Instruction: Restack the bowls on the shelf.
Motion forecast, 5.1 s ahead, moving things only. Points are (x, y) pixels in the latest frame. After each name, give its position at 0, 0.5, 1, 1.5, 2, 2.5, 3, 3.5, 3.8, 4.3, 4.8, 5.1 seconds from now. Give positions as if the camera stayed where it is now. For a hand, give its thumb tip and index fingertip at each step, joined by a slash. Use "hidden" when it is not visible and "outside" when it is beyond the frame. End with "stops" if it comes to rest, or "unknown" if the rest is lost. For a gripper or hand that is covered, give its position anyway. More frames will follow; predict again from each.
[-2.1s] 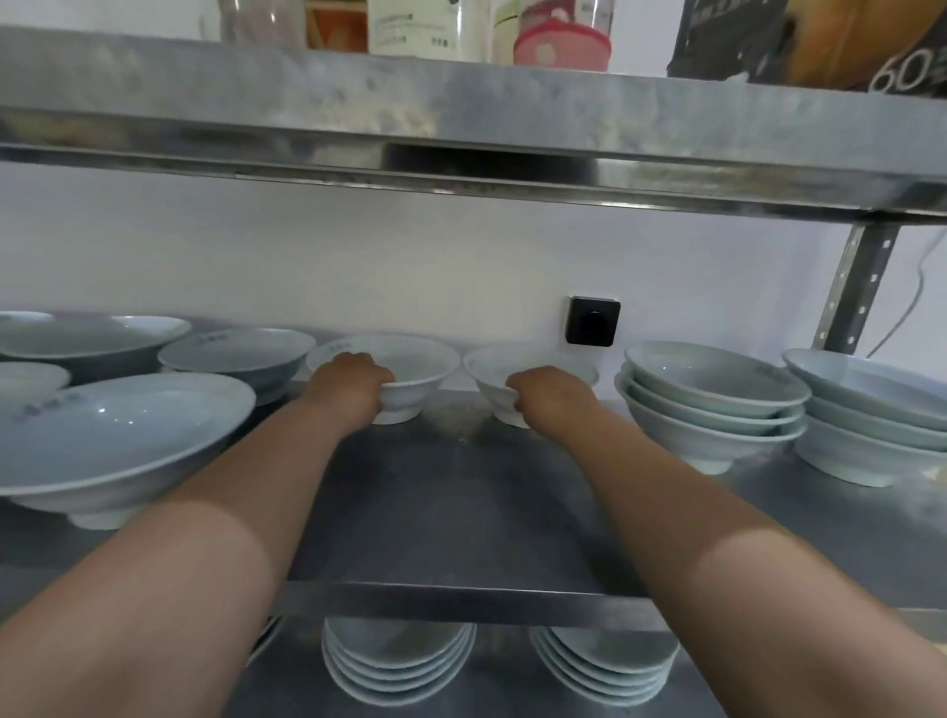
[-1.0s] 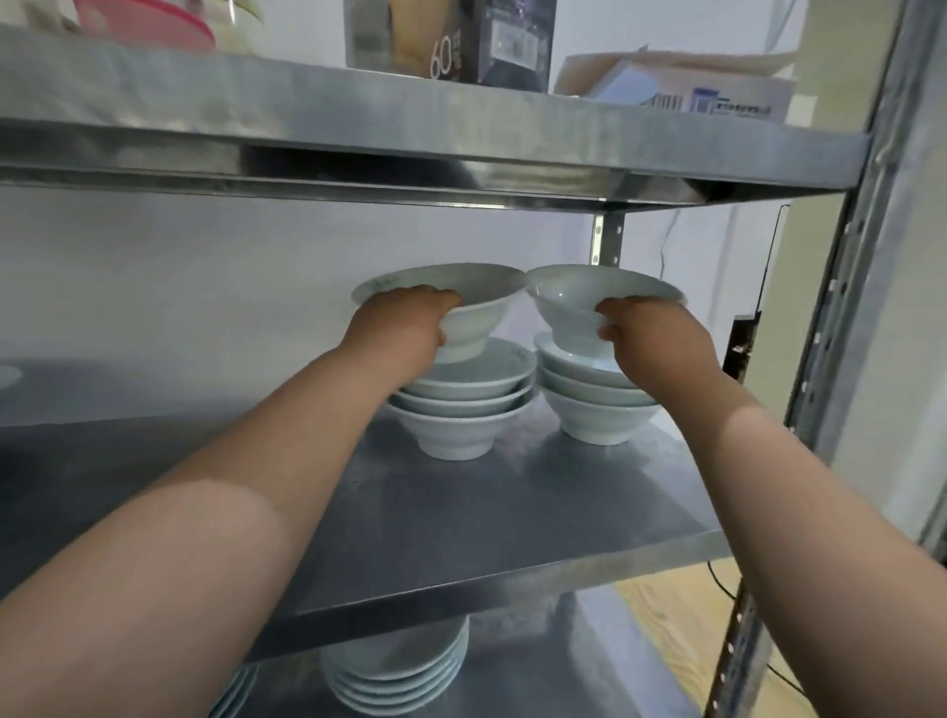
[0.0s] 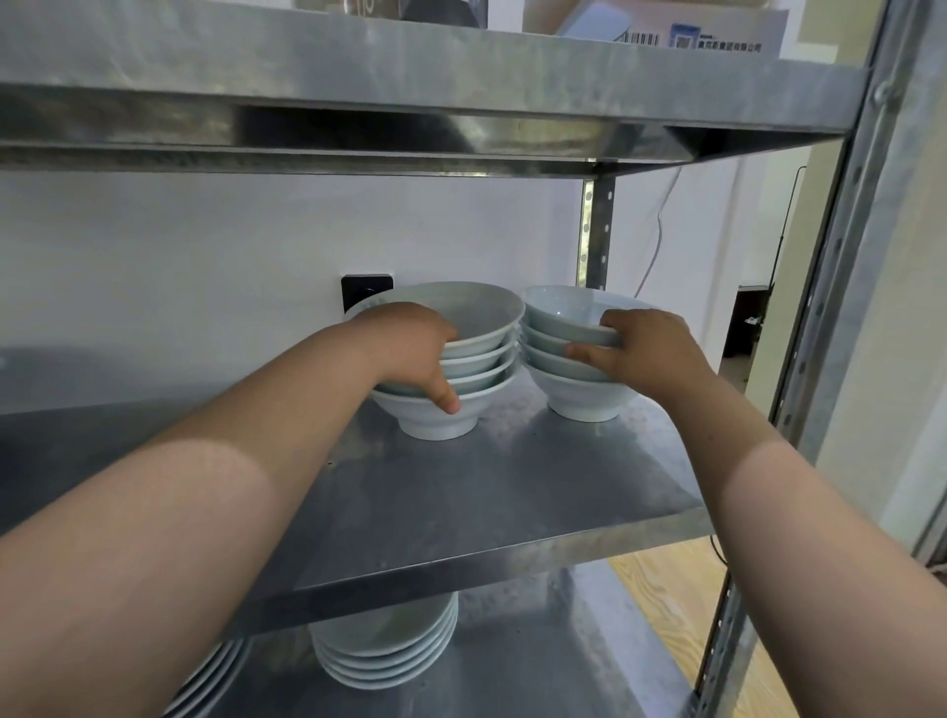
pale ceramic bowl: (447, 314) (420, 324) (356, 327) (328, 329) (338, 329) (341, 329) (345, 328) (318, 311) (216, 258) (131, 288) (224, 213) (454, 219)
pale ceramic bowl: (582, 314) (566, 316) (512, 322) (522, 323) (522, 323) (522, 323) (517, 323) (507, 312) (401, 262) (270, 341) (333, 348) (333, 348)
stack of three pale bowls: (444, 391) (408, 400) (354, 402) (358, 402) (357, 400) (356, 396) (366, 394) stops
stack of three pale bowls: (582, 378) (564, 380) (508, 389) (499, 388) (503, 391) (522, 395) (503, 384) (503, 384) (503, 384) (503, 384) (503, 384) (505, 371)
left hand: (464, 403)/(439, 363) (437, 382)/(386, 361) (356, 356)/(326, 356) (300, 369)/(274, 340) (297, 338)/(242, 310) (295, 345)/(240, 315) (300, 346)/(324, 340) (253, 319)/(274, 311) (140, 263)/(161, 250) (54, 300)/(75, 288) (168, 237)/(195, 228) (406, 249)/(431, 233)
right hand: (568, 343)/(620, 353) (560, 346)/(617, 354) (520, 330)/(559, 356) (543, 354)/(584, 336) (529, 366)/(580, 328) (531, 361)/(595, 327) (553, 341)/(544, 335) (561, 318)/(537, 306) (467, 294)/(450, 275) (364, 348)/(359, 352) (435, 351)/(456, 305) (510, 380)/(571, 328)

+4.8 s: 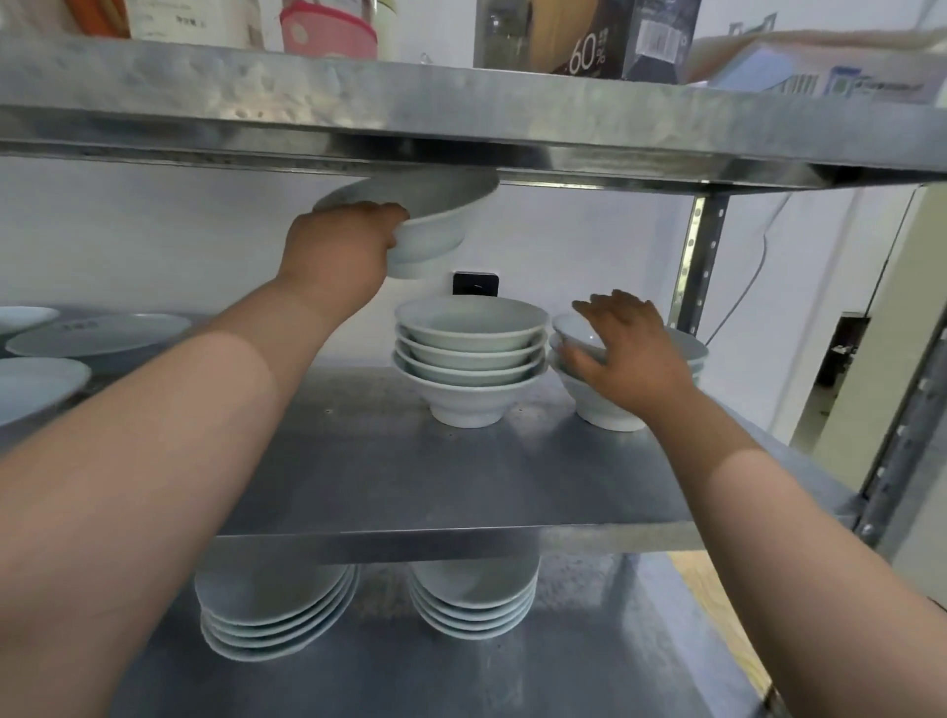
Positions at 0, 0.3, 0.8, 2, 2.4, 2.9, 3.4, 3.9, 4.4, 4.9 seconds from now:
pale ceramic bowl: (416, 218) (603, 233) (655, 255) (626, 316) (653, 393) (650, 424) (650, 424) (663, 426) (642, 401) (638, 402)
stack of three pale bowls: (614, 376) (630, 370) (640, 371) (813, 363) (802, 310) (681, 330) (652, 352) (669, 355) (642, 339) (631, 336)
left hand: (371, 234)/(387, 228) (557, 256)/(577, 243) (609, 265)/(626, 253) (606, 329)/(613, 331) (608, 390)/(639, 378) (585, 390)/(596, 362) (568, 391)/(570, 339) (632, 397)/(586, 327) (487, 377)/(407, 316) (481, 374)/(420, 305)
right hand: (564, 347)/(581, 308) (628, 379)/(684, 338) (662, 407)/(670, 376) (837, 456)/(841, 449) (824, 390)/(822, 382) (704, 373)/(703, 362) (703, 397)/(691, 384) (684, 392)/(714, 341) (653, 364)/(693, 322) (633, 361)/(645, 342)

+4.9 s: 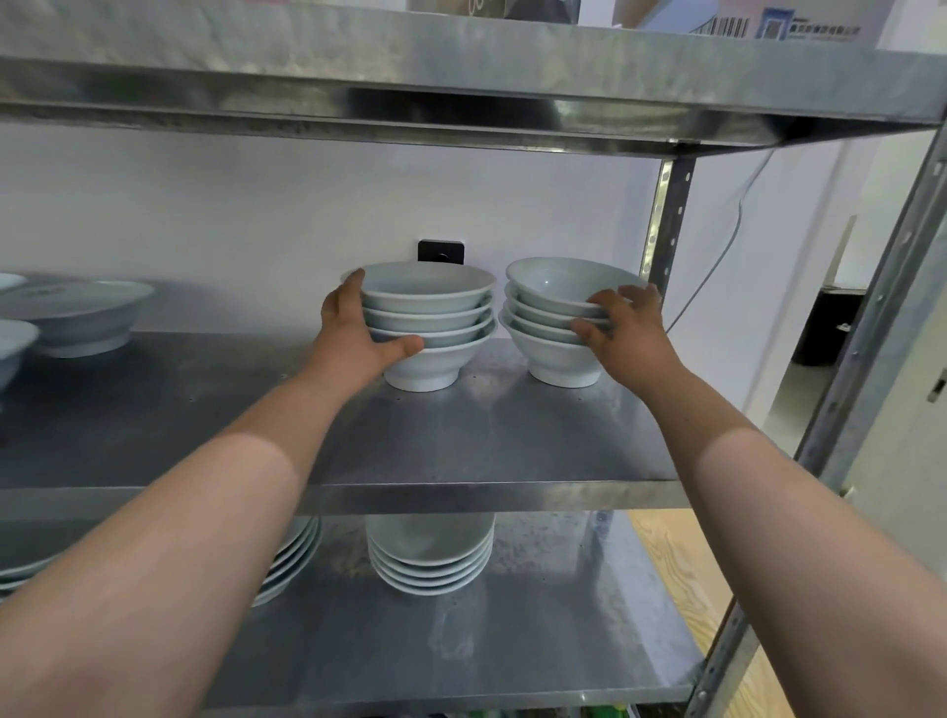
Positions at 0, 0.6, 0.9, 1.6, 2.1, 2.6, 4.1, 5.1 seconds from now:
pale ceramic bowl: (12, 349) (12, 349) (12, 349) (12, 349) outside (94, 346) (214, 333) (215, 351)
pale ceramic bowl: (77, 314) (77, 314) (77, 314) (77, 314) (77, 314) (80, 310) (100, 331) (42, 347)
left hand: (417, 337)/(358, 268) (393, 361)/(365, 294) (246, 525)/(251, 476) outside outside outside (67, 359)/(83, 347) outside
right hand: (574, 326)/(589, 307) (570, 355)/(587, 301) (420, 496)/(415, 468) outside outside (115, 380)/(120, 380) (217, 363)/(241, 355) outside

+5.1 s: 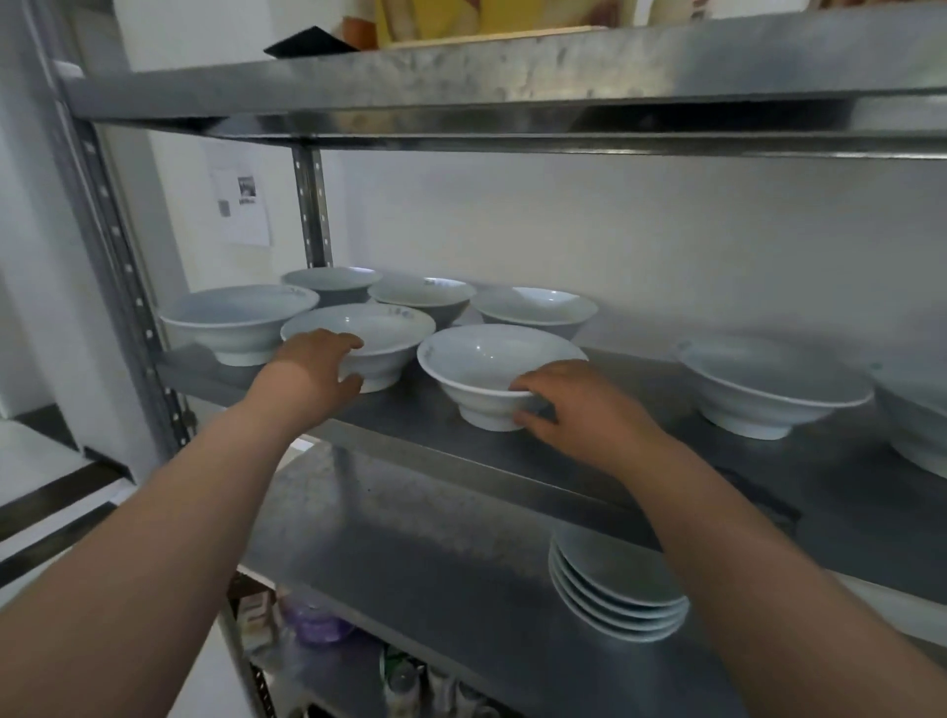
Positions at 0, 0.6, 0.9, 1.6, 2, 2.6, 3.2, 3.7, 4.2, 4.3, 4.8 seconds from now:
pale ceramic bowl: (497, 372) (630, 312) (925, 305) outside outside outside stops
pale ceramic bowl: (363, 342) (441, 258) (650, 267) (777, 365) (779, 356) (754, 363) stops
pale ceramic bowl: (534, 311) (534, 311) (534, 311) (534, 311) (534, 311) (534, 311) (534, 311) (520, 317) (591, 275) (636, 258) outside
pale ceramic bowl: (422, 298) (422, 298) (422, 298) (422, 298) (422, 298) (422, 298) (422, 298) (428, 300) (466, 252) (502, 239) (737, 258)
left hand: (358, 374)/(357, 341) (421, 291)/(431, 286) (633, 309)/(643, 298) (750, 373)/(752, 372) (810, 391)/(765, 396) (662, 300)/(663, 298) (372, 286)/(376, 288) (410, 322)/(426, 308) (461, 266)/(472, 254) (492, 257)/(505, 244) (714, 284)/(733, 277)
right hand: (521, 416)/(520, 398) (675, 359)/(673, 357) outside outside outside (795, 305)/(778, 286) (494, 296)/(493, 289) (521, 331)/(520, 329) (621, 293)/(617, 295) (675, 280)/(667, 277) outside

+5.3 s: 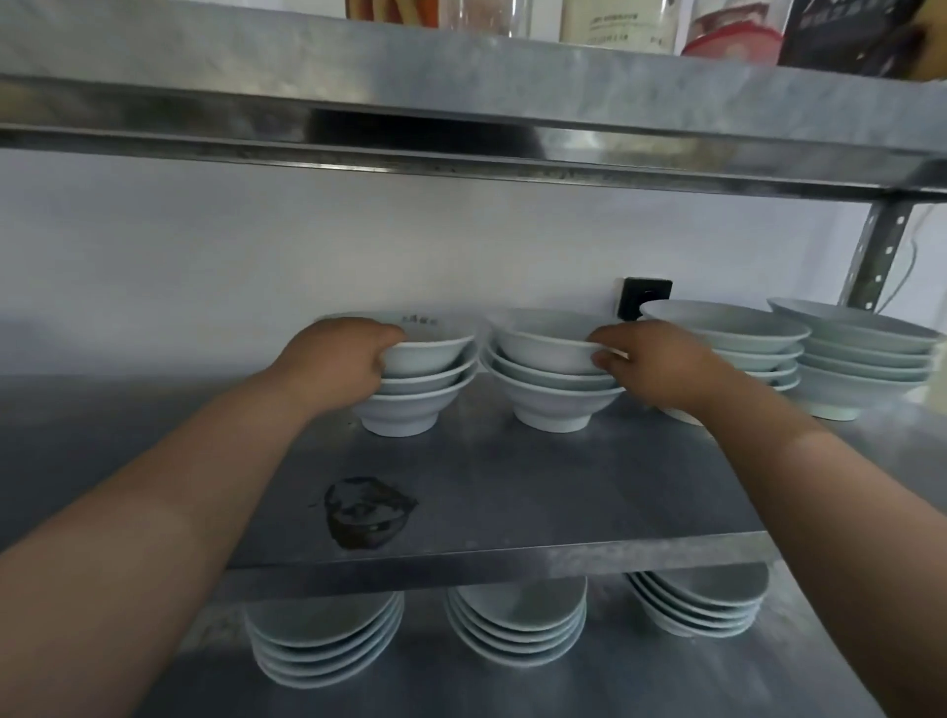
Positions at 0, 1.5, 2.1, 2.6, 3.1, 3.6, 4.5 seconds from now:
pale ceramic bowl: (553, 407) (571, 405) (579, 347) (607, 285) (596, 389) (587, 420) (549, 400)
pale ceramic bowl: (550, 379) (569, 362) (567, 293) (590, 220) (589, 324) (575, 367) (552, 354)
pale ceramic bowl: (555, 340) (620, 293) (751, 376) (640, 447) (590, 455) (582, 461) (553, 435)
pale ceramic bowl: (411, 342) (504, 392) (504, 392) (504, 392) (504, 392) (504, 392) (400, 337)
left hand: (370, 355)/(393, 350) (540, 400)/(545, 389) (553, 341)/(551, 329) (563, 280)/(560, 266) (559, 376)/(556, 368) (536, 414)/(577, 408) (395, 403)/(371, 382)
right hand: (597, 351)/(592, 354) (677, 295)/(673, 287) (856, 384)/(833, 375) (701, 466)/(689, 457) (635, 450)/(682, 347) (625, 459)/(633, 385) (568, 427)/(595, 384)

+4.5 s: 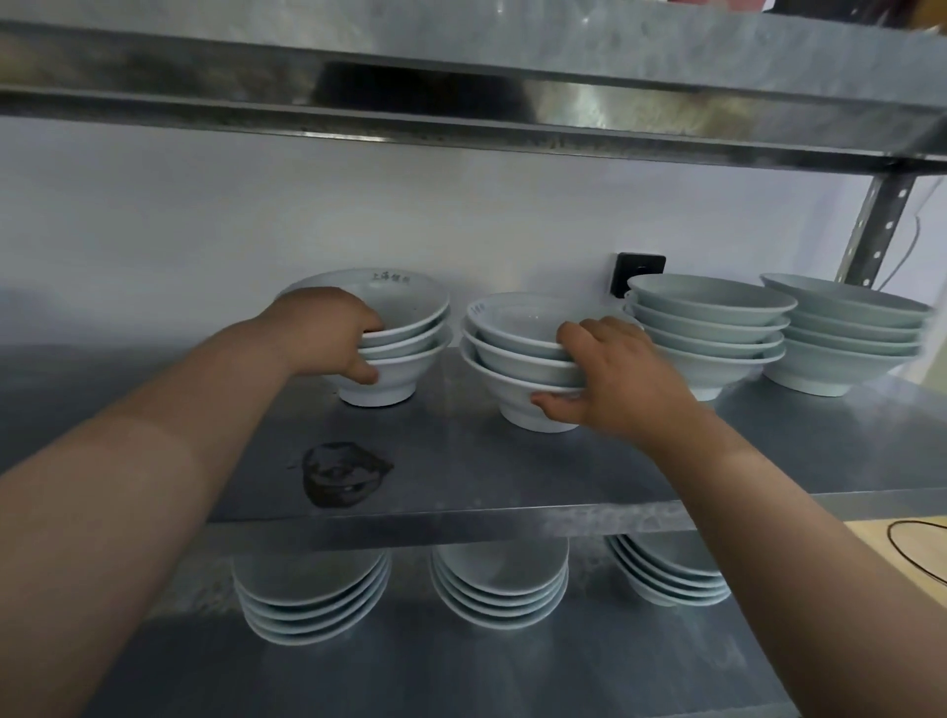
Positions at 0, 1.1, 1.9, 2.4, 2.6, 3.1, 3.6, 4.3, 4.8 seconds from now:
pale ceramic bowl: (530, 370) (527, 345) stops
pale ceramic bowl: (533, 404) (530, 377) stops
pale ceramic bowl: (376, 303) (385, 323) stops
pale ceramic bowl: hidden hidden outside outside outside outside outside (354, 282) (351, 286)
pale ceramic bowl: hidden outside outside outside outside (7, 320) (300, 211) (542, 280) (536, 294)
left hand: (374, 370)/(350, 348) (357, 326)/(357, 293) outside outside outside outside outside/(21, 221) (341, 312)/(359, 292) (380, 303)/(365, 329)
right hand: (543, 394)/(572, 353) (524, 353)/(535, 300) outside outside outside outside (296, 223)/(301, 226) (576, 291)/(578, 292) (541, 306)/(567, 319)

